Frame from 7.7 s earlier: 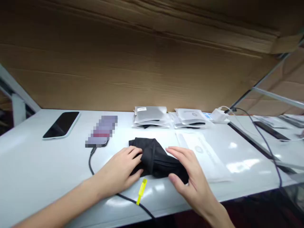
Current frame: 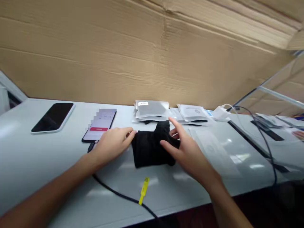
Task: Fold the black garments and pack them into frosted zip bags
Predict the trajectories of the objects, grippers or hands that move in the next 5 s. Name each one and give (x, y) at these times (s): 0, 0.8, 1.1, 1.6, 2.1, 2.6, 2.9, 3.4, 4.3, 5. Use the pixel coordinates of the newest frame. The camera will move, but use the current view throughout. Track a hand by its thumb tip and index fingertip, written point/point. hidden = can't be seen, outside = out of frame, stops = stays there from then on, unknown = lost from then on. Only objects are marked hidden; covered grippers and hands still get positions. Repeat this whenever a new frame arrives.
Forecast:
black garment: (153, 148) (143, 152) (147, 151) (144, 158) (141, 157) (148, 181) (155, 186) (148, 192) (142, 185) (141, 174)
frosted zip bag: (214, 151) (214, 151) (214, 151) (214, 151) (210, 152) (198, 157) (184, 187) (181, 149) (169, 145) (161, 141)
left hand: (135, 132)/(133, 140) (145, 135)/(147, 132) (147, 134)/(148, 128) (147, 142)/(151, 142) (141, 136)/(146, 139) (156, 167)/(161, 159) (168, 170)/(167, 162) (162, 162)/(165, 160) (160, 153)/(161, 154) (153, 144)/(153, 149)
right hand: (162, 144)/(167, 121) (158, 145)/(161, 135) (159, 140)/(152, 137) (153, 146)/(145, 145) (200, 144)/(206, 149) (191, 148)/(196, 157) (176, 160)/(178, 167) (164, 161)/(170, 173) (154, 162)/(159, 175) (181, 181)/(172, 180)

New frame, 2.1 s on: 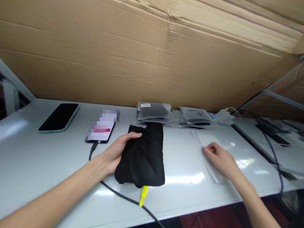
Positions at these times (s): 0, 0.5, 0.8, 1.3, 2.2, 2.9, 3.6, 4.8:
black garment: (143, 158) (148, 182) (156, 188) (149, 194) (143, 186) (142, 175) (150, 185) (160, 156)
frosted zip bag: (212, 155) (200, 160) (187, 190) (183, 152) (171, 146) (164, 143) (166, 149) (170, 153)
left hand: (142, 137)/(147, 140) (157, 169)/(162, 160) (168, 171)/(168, 164) (163, 163)/(166, 162) (161, 155)/(163, 156) (154, 145)/(155, 150) (164, 160)/(161, 160) (161, 170)/(161, 159)
right hand: (202, 147)/(208, 152) (193, 150)/(197, 159) (177, 162)/(179, 169) (165, 163)/(171, 175) (155, 163)/(160, 177) (182, 183)/(172, 182) (185, 182)/(178, 182) (195, 183)/(189, 182)

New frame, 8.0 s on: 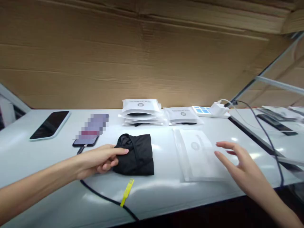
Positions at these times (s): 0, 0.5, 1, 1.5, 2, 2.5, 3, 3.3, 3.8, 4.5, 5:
black garment: (136, 155) (133, 154) (141, 148) (160, 153) (149, 157) (135, 129) (122, 165) (136, 163) (143, 157) (152, 157) (149, 159)
left hand: (133, 149)/(114, 161) (131, 155)/(123, 159) (126, 143)/(120, 153) (143, 154)/(143, 145) (140, 142)/(140, 135) (121, 133)/(137, 143) (112, 144)/(119, 150) (128, 150)/(133, 150) (113, 151)/(115, 147) (123, 175)/(128, 159) (123, 137)/(124, 137)
right hand: (214, 151)/(214, 146) (135, 180)/(133, 154) (157, 154)/(151, 153) (176, 162)/(177, 162) (163, 170)/(156, 162) (160, 144)/(144, 141) (181, 160)/(176, 151) (151, 171)/(155, 144) (191, 141)/(193, 129) (191, 148)/(188, 144) (186, 143)/(184, 144)

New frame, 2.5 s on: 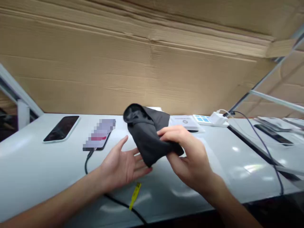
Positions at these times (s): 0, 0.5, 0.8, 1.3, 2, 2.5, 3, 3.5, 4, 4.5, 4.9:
black garment: (150, 134) (133, 168) (145, 167) (151, 162) (158, 162) (155, 165) (153, 157) (154, 157) (152, 161) (150, 167) (150, 167)
left hand: (132, 138)/(146, 147) (124, 148)/(129, 154) (138, 154)/(142, 155) (125, 154)/(125, 151) (132, 178)/(135, 164) (132, 142)/(131, 142) (128, 130)/(125, 131) (124, 173)/(126, 167) (124, 172)/(130, 159) (124, 151)/(125, 149) (130, 132)/(126, 135)
right hand: (171, 148)/(159, 144) (185, 166)/(180, 157) (160, 174)/(163, 149) (195, 148)/(196, 136) (195, 154)/(192, 151) (190, 150)/(188, 151) (182, 132)/(181, 132) (180, 185)/(176, 180) (186, 178)/(184, 174) (184, 150)/(182, 150) (179, 136)/(180, 140)

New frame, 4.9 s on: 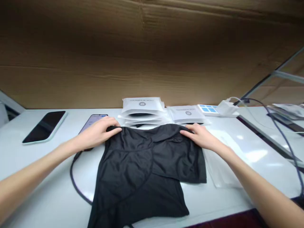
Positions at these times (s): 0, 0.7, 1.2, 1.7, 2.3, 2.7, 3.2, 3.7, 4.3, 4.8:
black garment: (147, 168) (144, 164) (142, 172) (145, 161) (156, 158) (154, 158) (131, 161) (139, 159) (136, 159) (136, 159)
left hand: (121, 129)/(119, 131) (103, 139)/(109, 142) (95, 188)/(105, 176) (95, 170)/(100, 165) (164, 177)/(172, 158) (137, 169)/(143, 162) (112, 163)/(118, 163) (135, 154)/(138, 137) (138, 134)/(139, 139) (146, 138)/(140, 145)
right hand: (181, 131)/(182, 134) (188, 136)/(186, 137) (184, 180)/(177, 167) (173, 167)/(171, 169) (199, 148)/(199, 139) (198, 145)/(195, 131) (144, 150)/(140, 136) (150, 152)/(148, 141) (159, 177)/(152, 163) (154, 171)/(146, 167)

